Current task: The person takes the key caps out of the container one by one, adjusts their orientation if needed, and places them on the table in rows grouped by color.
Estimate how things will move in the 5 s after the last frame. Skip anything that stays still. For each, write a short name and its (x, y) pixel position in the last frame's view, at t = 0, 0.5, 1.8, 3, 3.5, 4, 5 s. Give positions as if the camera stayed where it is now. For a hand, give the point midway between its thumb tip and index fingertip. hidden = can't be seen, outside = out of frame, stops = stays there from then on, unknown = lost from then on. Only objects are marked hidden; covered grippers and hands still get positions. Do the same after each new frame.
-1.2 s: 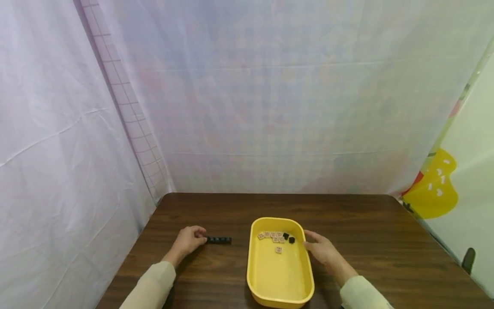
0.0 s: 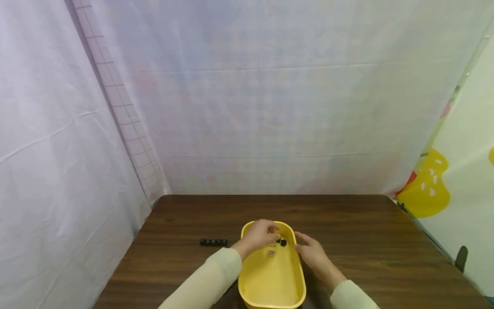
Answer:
black key cap: (279, 240) (277, 240) (271, 232) (193, 237) (197, 240) stops
left hand: (286, 231) (288, 243) (279, 230) (203, 238) (206, 239) (207, 227) (284, 233)

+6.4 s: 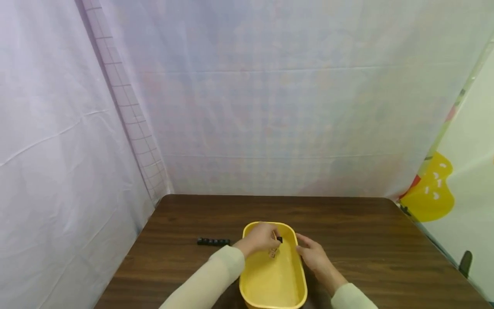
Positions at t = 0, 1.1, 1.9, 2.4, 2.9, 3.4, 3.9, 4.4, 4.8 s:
black key cap: (279, 239) (252, 225) (196, 226) (190, 239) stops
left hand: (286, 239) (261, 222) (206, 225) (200, 238) (202, 237) (203, 235) (226, 219) (274, 228) (281, 241)

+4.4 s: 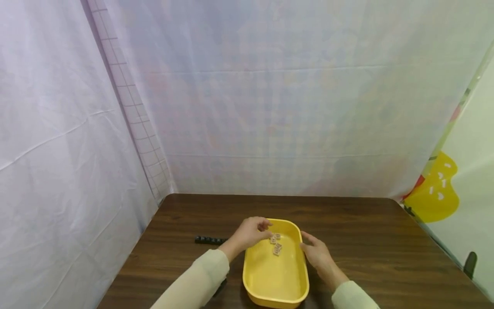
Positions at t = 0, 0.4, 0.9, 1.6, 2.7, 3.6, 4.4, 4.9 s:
pale pink key cap: (276, 252) (276, 252) (276, 253) (278, 246) (238, 237) (228, 256) stops
left hand: (279, 227) (286, 240) (284, 252) (285, 246) (249, 234) (237, 256) (252, 234) (284, 234)

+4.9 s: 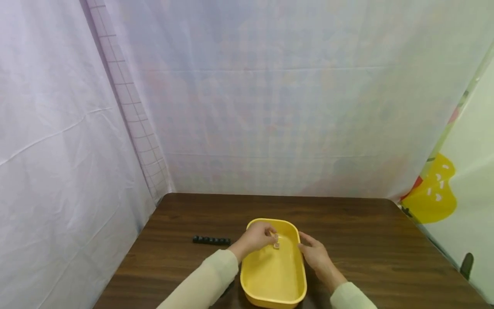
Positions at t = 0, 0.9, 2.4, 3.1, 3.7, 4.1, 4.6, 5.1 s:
pale pink key cap: (276, 245) (277, 246) (275, 231) (235, 230) (218, 254) (219, 256) stops
left hand: (283, 234) (285, 248) (285, 228) (245, 229) (226, 252) (228, 255) (229, 255) (231, 246)

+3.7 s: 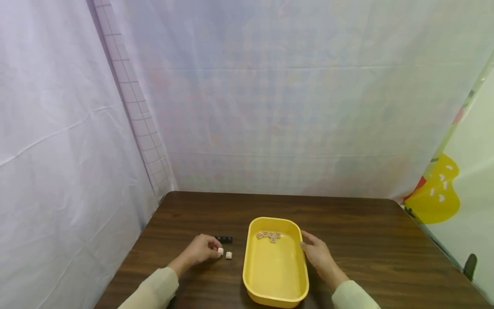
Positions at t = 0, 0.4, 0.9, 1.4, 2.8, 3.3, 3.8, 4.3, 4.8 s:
pale pink key cap: (272, 239) (272, 239) (272, 239) (272, 239) (272, 245) (274, 246) (276, 241) (277, 236) (274, 230)
left hand: (228, 250) (230, 253) (231, 253) (233, 244) (277, 242) (281, 245) (282, 242) (285, 235) (283, 230)

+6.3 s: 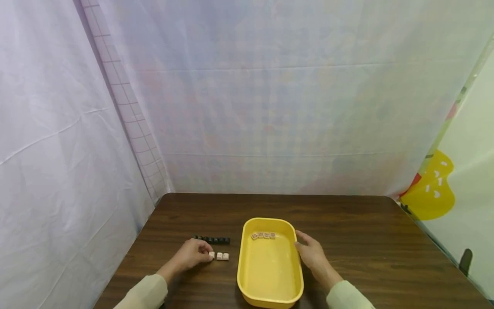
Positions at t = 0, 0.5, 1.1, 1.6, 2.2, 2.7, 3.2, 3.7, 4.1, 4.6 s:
pale pink key cap: (272, 235) (272, 235) (272, 235) (272, 235) (272, 236) (274, 243) (275, 245) (274, 240) (269, 236) (255, 230)
left hand: (221, 253) (223, 254) (226, 244) (264, 224) (279, 235) (283, 240) (282, 246) (283, 241) (279, 234) (265, 229)

